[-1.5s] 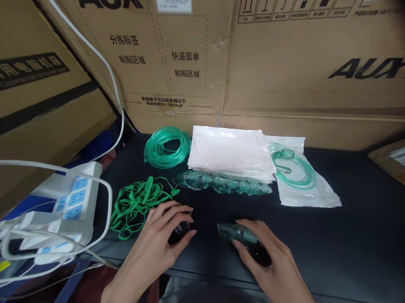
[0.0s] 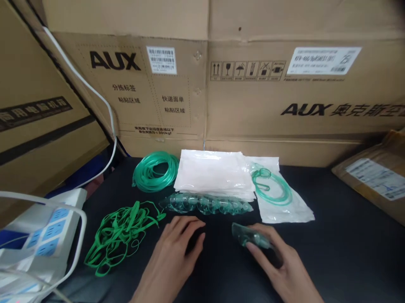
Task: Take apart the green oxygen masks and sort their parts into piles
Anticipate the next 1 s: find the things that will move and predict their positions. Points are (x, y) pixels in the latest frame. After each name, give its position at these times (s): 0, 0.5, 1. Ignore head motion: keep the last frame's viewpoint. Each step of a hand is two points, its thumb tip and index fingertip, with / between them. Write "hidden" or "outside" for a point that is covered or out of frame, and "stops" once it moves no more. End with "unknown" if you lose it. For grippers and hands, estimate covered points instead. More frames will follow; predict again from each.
translucent green oxygen mask: (249, 237) (260, 209) (238, 208)
left hand: (198, 232)/(205, 224) (230, 209)/(240, 201) (231, 210)/(237, 204)
right hand: (248, 243)/(246, 230) (262, 216)/(260, 204) (253, 217)/(241, 201)

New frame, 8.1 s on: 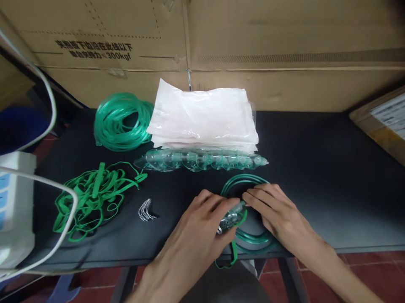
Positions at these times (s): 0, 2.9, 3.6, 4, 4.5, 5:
translucent green oxygen mask: (232, 217) (183, 205) (180, 209) (180, 209) (180, 204) (221, 210)
coiled green oxygen tube: (248, 210) (223, 227) (125, 125) (130, 116) stops
green elastic strap: (234, 246) (182, 274) (181, 250) (181, 250) (181, 250) (213, 241)
silver metal nose clip: (220, 229) hidden (164, 211) (164, 211) (167, 205) hidden
left hand: (233, 223)/(242, 202) (174, 234)/(172, 192) (103, 131)/(102, 133) (106, 117)/(105, 117) (164, 204)/(167, 180) (215, 210)/(211, 209)

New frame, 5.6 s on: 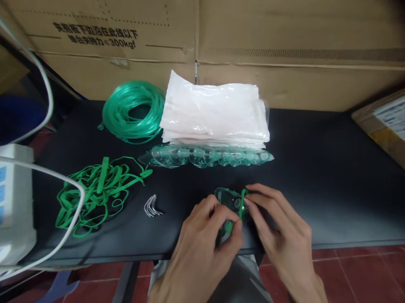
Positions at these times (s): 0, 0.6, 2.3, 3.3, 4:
translucent green oxygen mask: (230, 201) (245, 190) (300, 186) stops
green elastic strap: (235, 219) (237, 202) (233, 217) (223, 213) (214, 234)
silver metal nose clip: hidden (234, 181) (293, 176) stops
left hand: (232, 222)/(237, 230) (236, 210)/(239, 197) (212, 223)/(225, 213) (207, 238)/(203, 242) (192, 260)/(185, 268)
right hand: (253, 205)/(245, 202) (253, 203)/(256, 190) (324, 205)/(338, 183) (277, 202)/(247, 187) (253, 231)/(241, 212)

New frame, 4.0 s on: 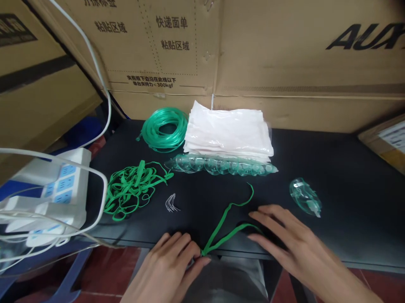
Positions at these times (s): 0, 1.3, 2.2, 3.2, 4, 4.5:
translucent green oxygen mask: (305, 197) (305, 197) (305, 197) (300, 194) (247, 207) (245, 215)
green elastic strap: (223, 231) (206, 257) (159, 213) (137, 180) hidden hidden
silver metal nose clip: (297, 185) (297, 185) (297, 185) (297, 185) (239, 205) (236, 219)
left hand: (202, 255)/(196, 263) (169, 275)/(163, 274) (149, 210)/(155, 200) (147, 176)/(143, 158) (236, 205)/(247, 207) (234, 223)/(242, 213)
right hand: (258, 232)/(248, 215) (257, 249)/(239, 250) (180, 243)/(162, 227) (305, 195)/(307, 183) (252, 218)/(247, 196) (247, 222)/(243, 204)

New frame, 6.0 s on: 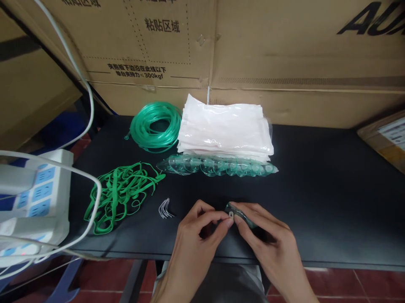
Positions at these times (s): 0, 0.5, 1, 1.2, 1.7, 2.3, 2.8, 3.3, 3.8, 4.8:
translucent green oxygen mask: (241, 216) (240, 219) (243, 218) (239, 218) (232, 219) (230, 217) (231, 214) (232, 214) (236, 215) (276, 168)
silver metal nose clip: (231, 215) (231, 218) (230, 213) (224, 219) (218, 220) (211, 220) (198, 205) (170, 204) (171, 205) hidden
left hand: (228, 220)/(233, 221) (228, 222)/(234, 225) (225, 223)/(234, 213) (227, 228)/(234, 207) (215, 224)/(222, 205) (205, 219)/(221, 211) (192, 205)/(196, 207) (169, 204)/(172, 195) (175, 201)/(175, 192) (254, 171)/(261, 164)
right hand: (237, 219)/(228, 204) (237, 221)/(227, 210) (236, 214)/(234, 200) (238, 222)/(235, 206) (237, 228)/(231, 210) (237, 229)/(232, 210) (238, 225)/(233, 207) (238, 225)/(233, 207) (241, 228)/(236, 207) (283, 175)/(273, 163)

